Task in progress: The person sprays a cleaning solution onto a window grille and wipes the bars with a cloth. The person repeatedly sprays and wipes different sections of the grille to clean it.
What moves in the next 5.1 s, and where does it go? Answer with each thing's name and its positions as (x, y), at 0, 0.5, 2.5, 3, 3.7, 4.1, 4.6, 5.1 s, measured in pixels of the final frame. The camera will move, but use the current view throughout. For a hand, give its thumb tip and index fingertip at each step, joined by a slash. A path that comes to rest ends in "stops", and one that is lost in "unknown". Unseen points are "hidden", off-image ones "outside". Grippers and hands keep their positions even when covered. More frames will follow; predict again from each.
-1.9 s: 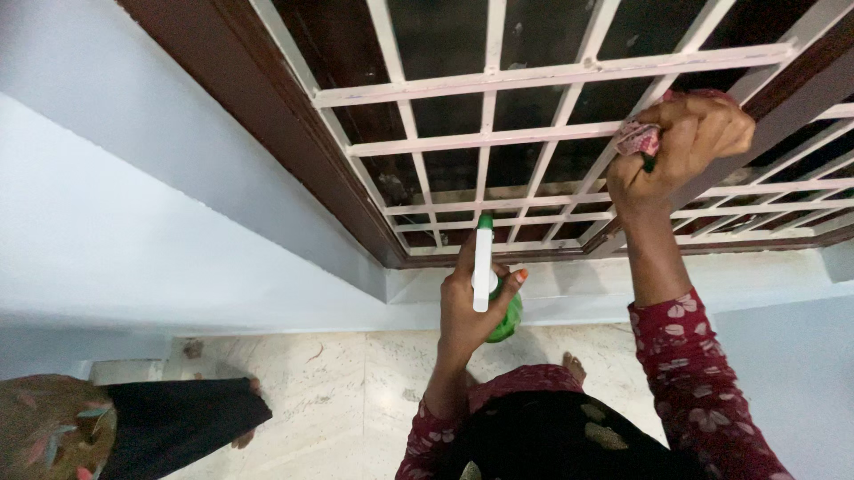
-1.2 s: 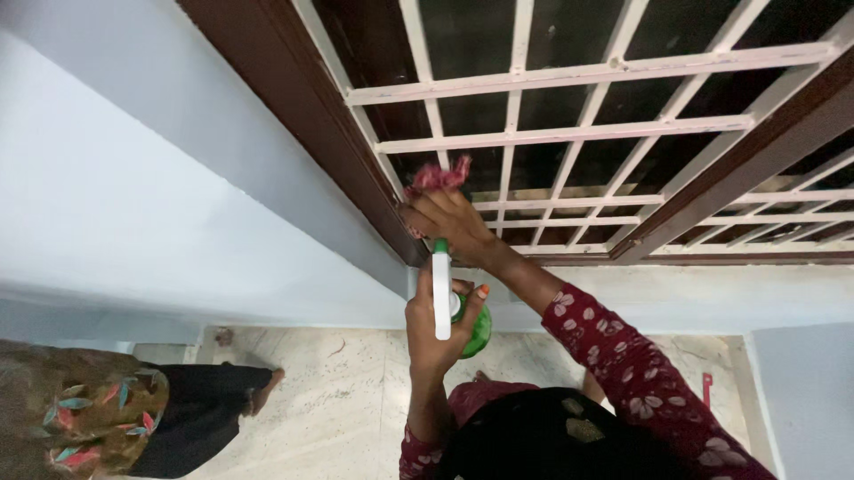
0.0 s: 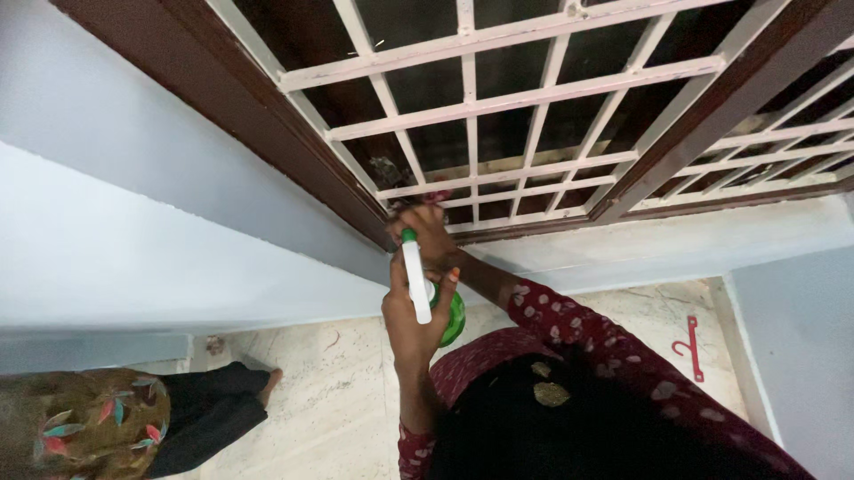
green spray bottle with white trigger head: (436, 304) (455, 288) (567, 263) (576, 274) (632, 270) (671, 257) (702, 268) (665, 297)
pink patterned cloth: (419, 207) (516, 193) hidden (601, 202) outside outside outside (644, 125)
left hand: (456, 273)/(408, 240) (480, 259)/(434, 223) (596, 240)/(560, 195) (591, 246)/(550, 214) (657, 241)/(612, 199) (708, 240)/(670, 186) (750, 249)/(709, 192) (695, 270)/(646, 225)
right hand: (399, 242)/(394, 228) (503, 211)/(502, 200) unknown

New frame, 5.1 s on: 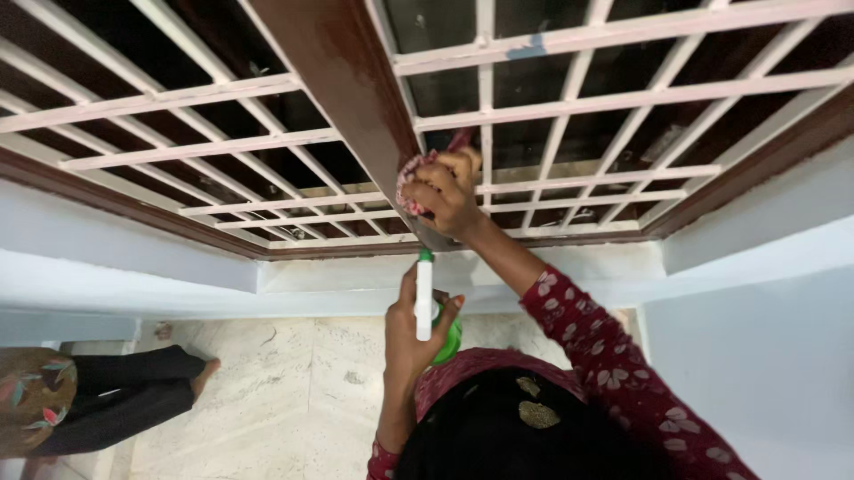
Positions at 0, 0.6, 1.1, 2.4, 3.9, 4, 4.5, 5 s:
green spray bottle with white trigger head: (436, 321) (494, 321) (467, 329) (482, 325) (506, 323) (508, 323) (514, 329) (486, 332)
pink patterned cloth: (427, 173) (692, 178) (571, 203) (534, 230) (620, 230) (621, 216) (596, 237) (504, 303)
left hand: (462, 300)/(429, 258) (520, 306)/(493, 260) (487, 308)/(455, 269) (502, 307)/(473, 268) (531, 308)/(506, 265) (533, 310)/(508, 266) (538, 310)/(514, 270) (504, 306)/(479, 269)
right hand: (402, 202)/(409, 190) (676, 187)/(674, 192) (531, 216)/(534, 209) (543, 230)/(550, 212) (617, 231)/(639, 222) (625, 219)/(644, 210) (602, 242)/(610, 234) (541, 314)/(524, 283)

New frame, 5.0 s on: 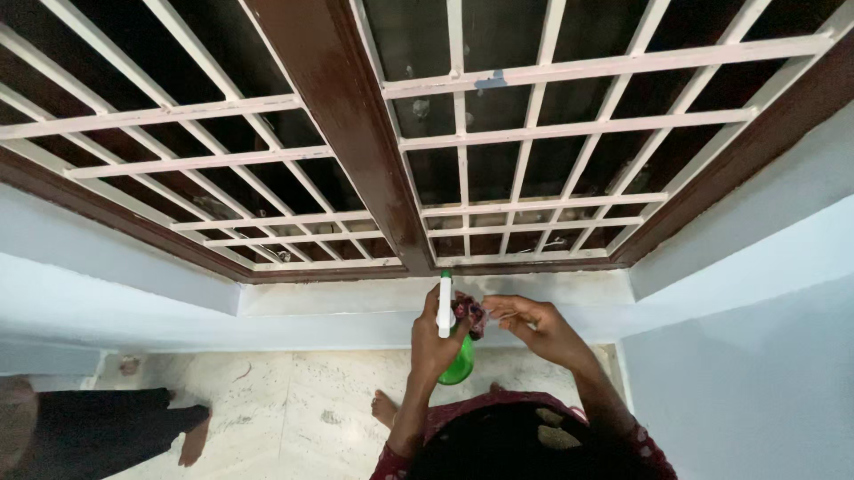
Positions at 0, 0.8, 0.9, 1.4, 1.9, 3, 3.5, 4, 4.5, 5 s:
pink patterned cloth: (470, 316) (458, 317) (457, 319) (466, 315) (461, 308) (519, 213) (463, 58) (526, 131) (843, 15) (644, 224)
left hand: (470, 319)/(447, 284) (461, 324)/(435, 293) (461, 323)/(435, 293) (469, 325)/(446, 290) (465, 316)/(441, 282) (455, 309)/(432, 271) (453, 323)/(429, 284) (455, 325)/(432, 284) (475, 317)/(452, 276) (461, 317)/(436, 281)
right hand: (504, 326)/(488, 297) outside outside outside (852, 372)/outside (540, 220)/(556, 194) (457, 79)/(446, 72) (524, 137)/(511, 132) (849, 34)/outside (633, 226)/(636, 217)

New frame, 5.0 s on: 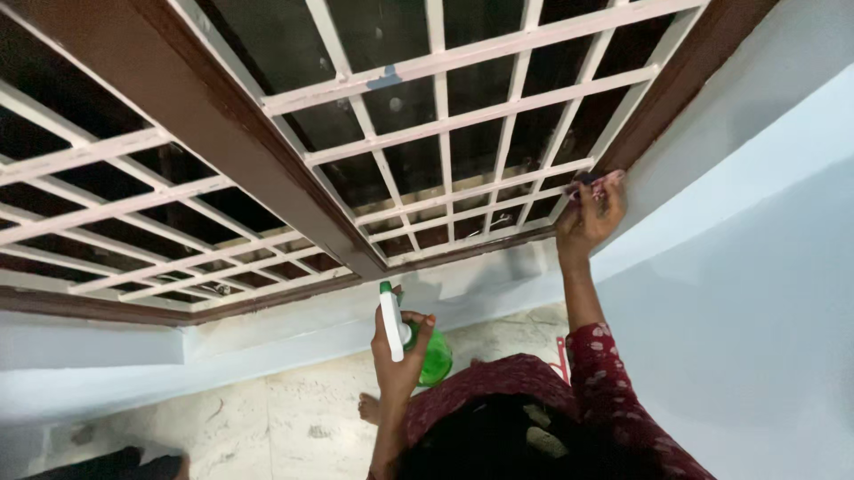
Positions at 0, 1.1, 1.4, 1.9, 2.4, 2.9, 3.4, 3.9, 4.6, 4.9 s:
green spray bottle with white trigger head: (419, 347) (376, 370) (373, 365) (381, 365) (394, 366) (418, 359) (431, 357) (423, 361) (423, 353) (431, 353)
pink patterned cloth: (591, 187) (395, 266) (274, 127) (334, 225) (394, 278) (445, 206) (577, 191) (442, 227) (482, 252) (489, 245)
left hand: (433, 321)/(400, 289) (378, 339)/(342, 323) (378, 338)/(342, 317) (384, 337)/(347, 320) (397, 337)/(361, 316) (427, 331)/(394, 302) (442, 329)/(409, 300) (432, 332)/(397, 307) (432, 327)/(399, 302) (439, 329)/(406, 299)
right hand: (582, 190)/(583, 182) (404, 266)/(402, 247) (302, 142)/(291, 102) (323, 240)/(321, 235) (398, 287)/(389, 282) (459, 212)/(445, 198) (586, 205)/(582, 184) (437, 245)/(429, 232) (491, 252)/(495, 244) (504, 245)/(514, 228)

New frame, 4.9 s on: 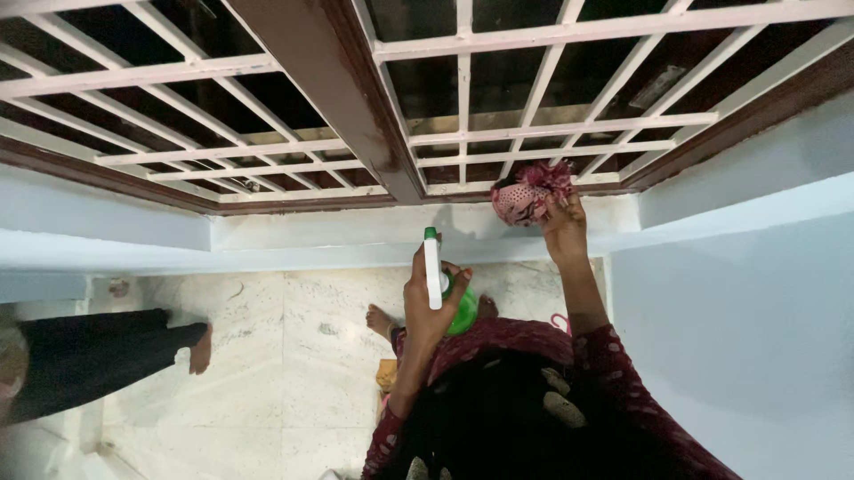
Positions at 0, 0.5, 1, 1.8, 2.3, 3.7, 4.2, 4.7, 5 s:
green spray bottle with white trigger head: (451, 297) (452, 300) (457, 298) (473, 290) (525, 275) (490, 242) (484, 243) (489, 234) (485, 228)
pink patterned cloth: (531, 193) (521, 193) (517, 153) (559, 181) (552, 177) (651, 170) (637, 176) (618, 189) (609, 194)
left hand: (465, 274)/(436, 234) (467, 276)/(435, 240) (473, 275)/(442, 238) (498, 268)/(471, 222) (563, 262)/(550, 216) (514, 216)/(491, 188) (510, 218)/(493, 190) (509, 209)/(499, 186) (505, 206)/(490, 179)
right hand: (549, 198)/(563, 180) (505, 215)/(535, 185) (520, 170)/(543, 137) (545, 189)/(562, 175) (547, 189)/(561, 177) (642, 180)/(670, 166) (629, 184)/(666, 167) (612, 196)/(639, 182) (605, 199)/(626, 190)

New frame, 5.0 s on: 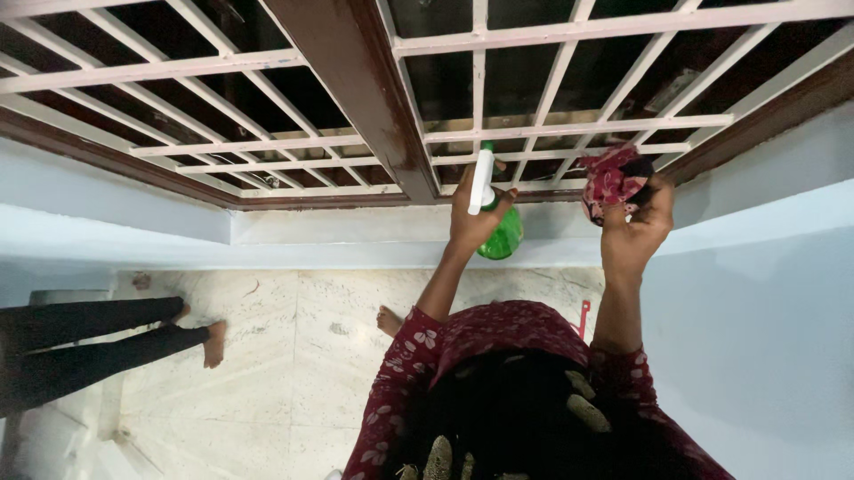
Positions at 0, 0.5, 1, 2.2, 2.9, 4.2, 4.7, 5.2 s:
green spray bottle with white trigger head: (494, 215) (492, 220) (487, 221) (481, 224) (430, 262) (481, 266) (482, 263) (523, 256)
pink patterned cloth: (614, 181) (599, 181) (650, 136) (670, 112) (438, 160) outside (584, 28) hidden
left hand: (514, 194)/(499, 168) (512, 196)/(499, 169) (507, 193)/(492, 171) (498, 199)/(485, 170) (443, 233)/(420, 210) (507, 244)/(492, 209) (508, 239)/(495, 202) (548, 240)/(541, 200)
right hand: (609, 186)/(631, 177) (597, 189)/(615, 173) (648, 147)/(676, 130) (668, 132)/(679, 119) (438, 172)/(439, 157) outside (610, 35)/(621, 23) unknown

